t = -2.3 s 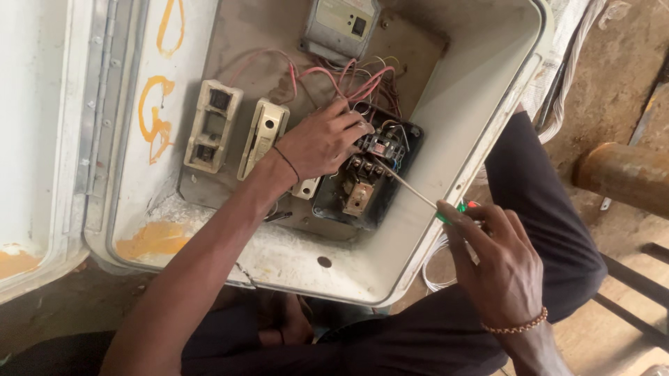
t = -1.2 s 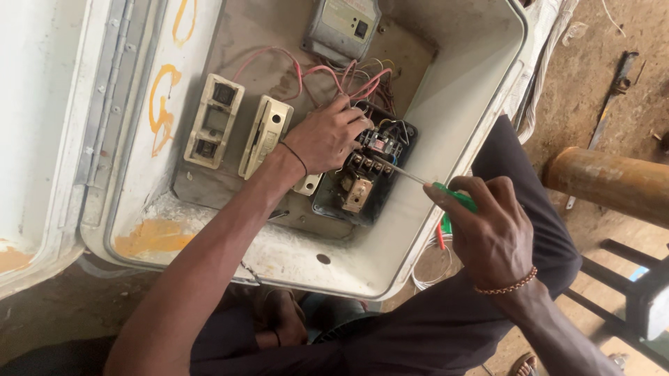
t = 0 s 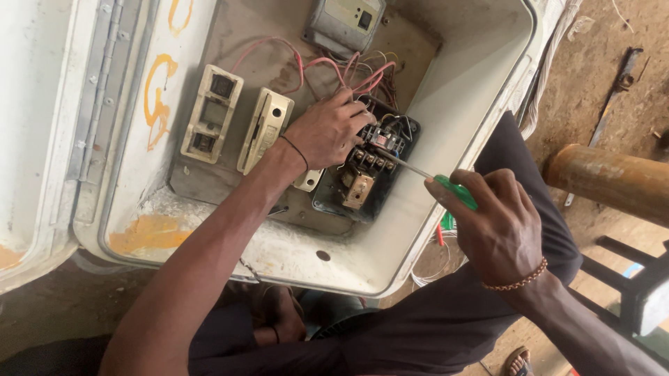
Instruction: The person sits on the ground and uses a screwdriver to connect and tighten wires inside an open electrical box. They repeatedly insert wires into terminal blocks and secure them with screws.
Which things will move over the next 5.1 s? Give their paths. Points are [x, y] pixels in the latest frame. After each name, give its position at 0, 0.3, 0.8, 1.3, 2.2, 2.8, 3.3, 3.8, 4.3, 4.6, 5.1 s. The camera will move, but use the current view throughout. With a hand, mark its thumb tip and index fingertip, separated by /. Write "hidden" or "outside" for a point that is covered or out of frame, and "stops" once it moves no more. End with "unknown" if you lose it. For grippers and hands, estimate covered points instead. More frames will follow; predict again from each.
large green-handled screwdriver: [429, 176] [428, 178] [426, 163] hidden hidden hidden [389, 87] [399, 119] [410, 136] [406, 144] [414, 145]
left hand: [350, 140]/[368, 120] [349, 140]/[368, 120] [348, 134]/[362, 120] [348, 119]/[363, 100] [345, 117]/[363, 96] [348, 114]/[371, 95] [357, 117]/[368, 96] [351, 118]/[363, 106] [360, 124]/[372, 107] stops
right hand: [469, 203]/[431, 183] [467, 208]/[431, 185] [441, 186]/[428, 168] [405, 146]/[400, 133] [395, 104]/[379, 83] [385, 91]/[390, 65] [402, 114]/[404, 89] [414, 139]/[421, 124] [410, 151]/[433, 137] [408, 156]/[437, 148] [419, 160]/[450, 152]

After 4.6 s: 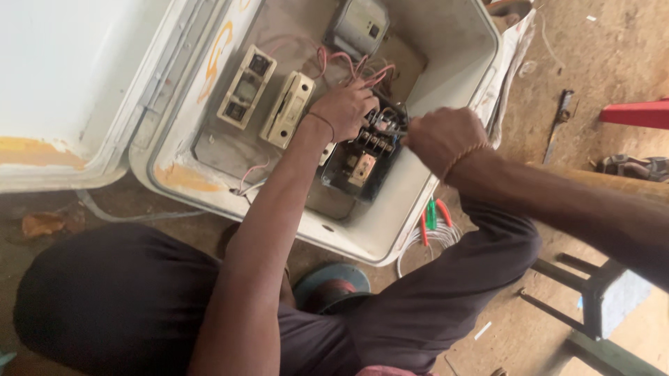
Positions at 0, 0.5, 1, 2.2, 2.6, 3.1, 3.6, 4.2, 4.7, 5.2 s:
right hand: [406, 143]/[429, 138] [415, 147]/[440, 141] [409, 146]/[434, 135] [406, 140]/[432, 129] [408, 139]/[436, 138] [404, 139]/[434, 135] [408, 145]/[439, 149] [402, 141]/[436, 138] [429, 140]/[435, 133] [411, 149]/[424, 139]

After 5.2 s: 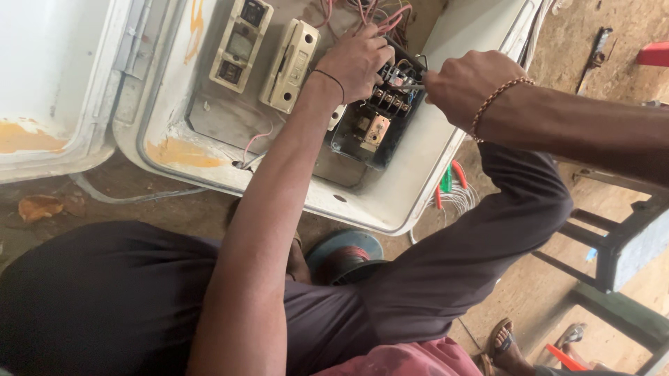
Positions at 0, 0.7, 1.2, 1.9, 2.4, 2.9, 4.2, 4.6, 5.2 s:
large green-handled screwdriver: [423, 88] [500, 121] [490, 118] [489, 120] [482, 118] [481, 120] [481, 119] [479, 119] [491, 149]
left hand: [375, 83]/[386, 63] [356, 63]/[376, 44] [388, 106]/[395, 90] [363, 86]/[382, 65] [356, 80]/[377, 66] [366, 91]/[382, 70] [364, 97]/[366, 82] [363, 95]/[365, 84] [366, 87]/[379, 69]
right hand: [432, 104]/[446, 92] [503, 137]/[496, 131] [498, 133]/[484, 126] [498, 135]/[483, 129] [490, 134]/[477, 128] [490, 134]/[476, 128] [490, 133]/[476, 127] [486, 134]/[474, 128] [503, 172]/[511, 152]

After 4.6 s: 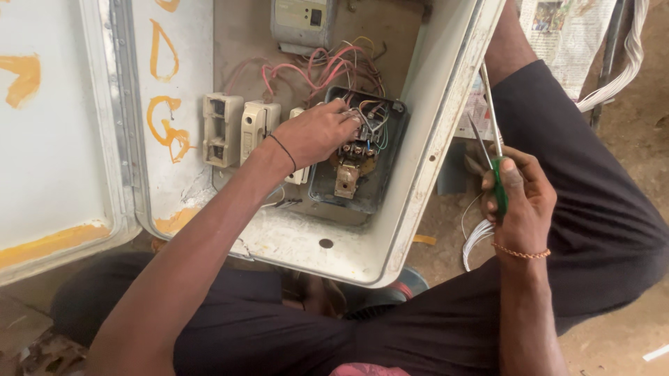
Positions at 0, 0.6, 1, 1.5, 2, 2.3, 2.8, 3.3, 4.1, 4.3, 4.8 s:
large green-handled screwdriver: [498, 142] [462, 201] [422, 190] [428, 198] [428, 202] [399, 176] [377, 161] [366, 157] [364, 150] [360, 145] [343, 142]
left hand: [349, 139]/[350, 126] [359, 125]/[369, 104] [366, 119]/[374, 114] [336, 119]/[356, 106] [334, 131]/[350, 112] [331, 127]/[350, 108] [336, 124]/[353, 108] [341, 121]/[359, 104] [347, 123]/[360, 104] [348, 123]/[360, 104] [352, 120]/[366, 103]
right hand: [507, 163]/[496, 153] [481, 231]/[495, 204] [433, 213]/[439, 189] [446, 223]/[458, 197] [442, 223]/[450, 194] [416, 198]/[408, 175] [393, 179]/[378, 163] [380, 174]/[373, 154] [374, 168]/[369, 148] [371, 161]/[365, 141] [373, 154]/[376, 143]

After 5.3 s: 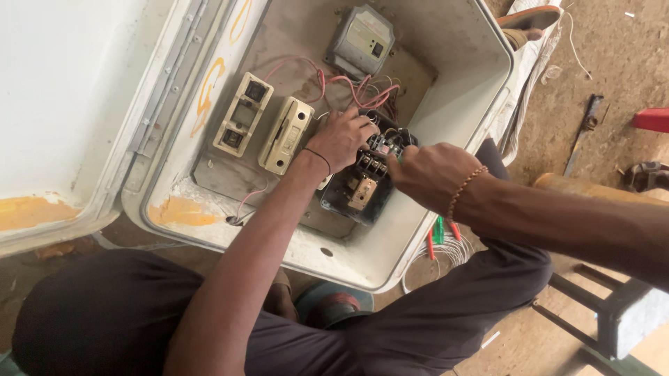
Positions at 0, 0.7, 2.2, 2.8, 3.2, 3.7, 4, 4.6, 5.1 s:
large green-handled screwdriver: [389, 158] [406, 158] [399, 163] [464, 267] [638, 322] [592, 260] [551, 225] [517, 222] [518, 221]
left hand: [361, 145]/[374, 134] [362, 145]/[375, 133] [367, 142]/[378, 131] [396, 143]/[401, 122] [380, 141]/[387, 121] [361, 159]/[368, 145] [365, 158]/[372, 143] [363, 161]/[372, 143] [359, 161]/[372, 145]
right hand: [408, 174]/[409, 161] [417, 167]/[416, 167] [416, 176]/[405, 169] [470, 293]/[474, 260] [626, 361]/[641, 322] [577, 275]/[576, 254] [553, 249]/[557, 222] [524, 256]/[522, 216] [530, 257]/[529, 216]

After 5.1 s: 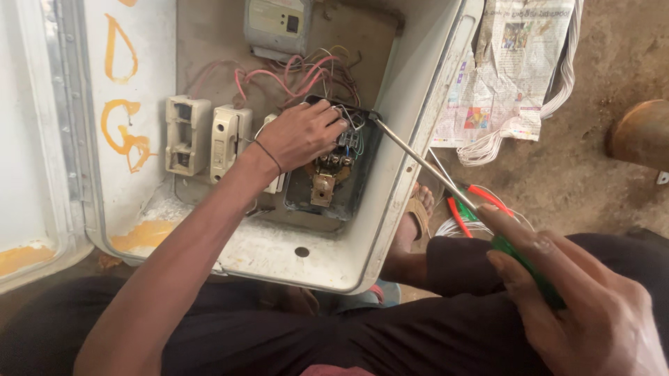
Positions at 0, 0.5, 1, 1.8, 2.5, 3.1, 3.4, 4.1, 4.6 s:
large green-handled screwdriver: [476, 212] [495, 205] [404, 197] [402, 181] [405, 182] [406, 182] [410, 182] [411, 187] [407, 190]
left hand: [330, 145]/[339, 125] [327, 149]/[334, 132] [343, 136]/[345, 118] [358, 135]/[357, 123] [361, 132]/[359, 125] [361, 133]/[360, 125] [362, 134]/[362, 123] [360, 139]/[363, 126] [358, 141]/[362, 128]
right hand: [495, 261]/[490, 204] [503, 248]/[502, 194] [413, 216]/[418, 194] [405, 190]/[416, 177] [410, 192]/[423, 182] [410, 190]/[425, 182] [418, 191]/[429, 183] [414, 196]/[427, 188] [411, 196]/[424, 189]

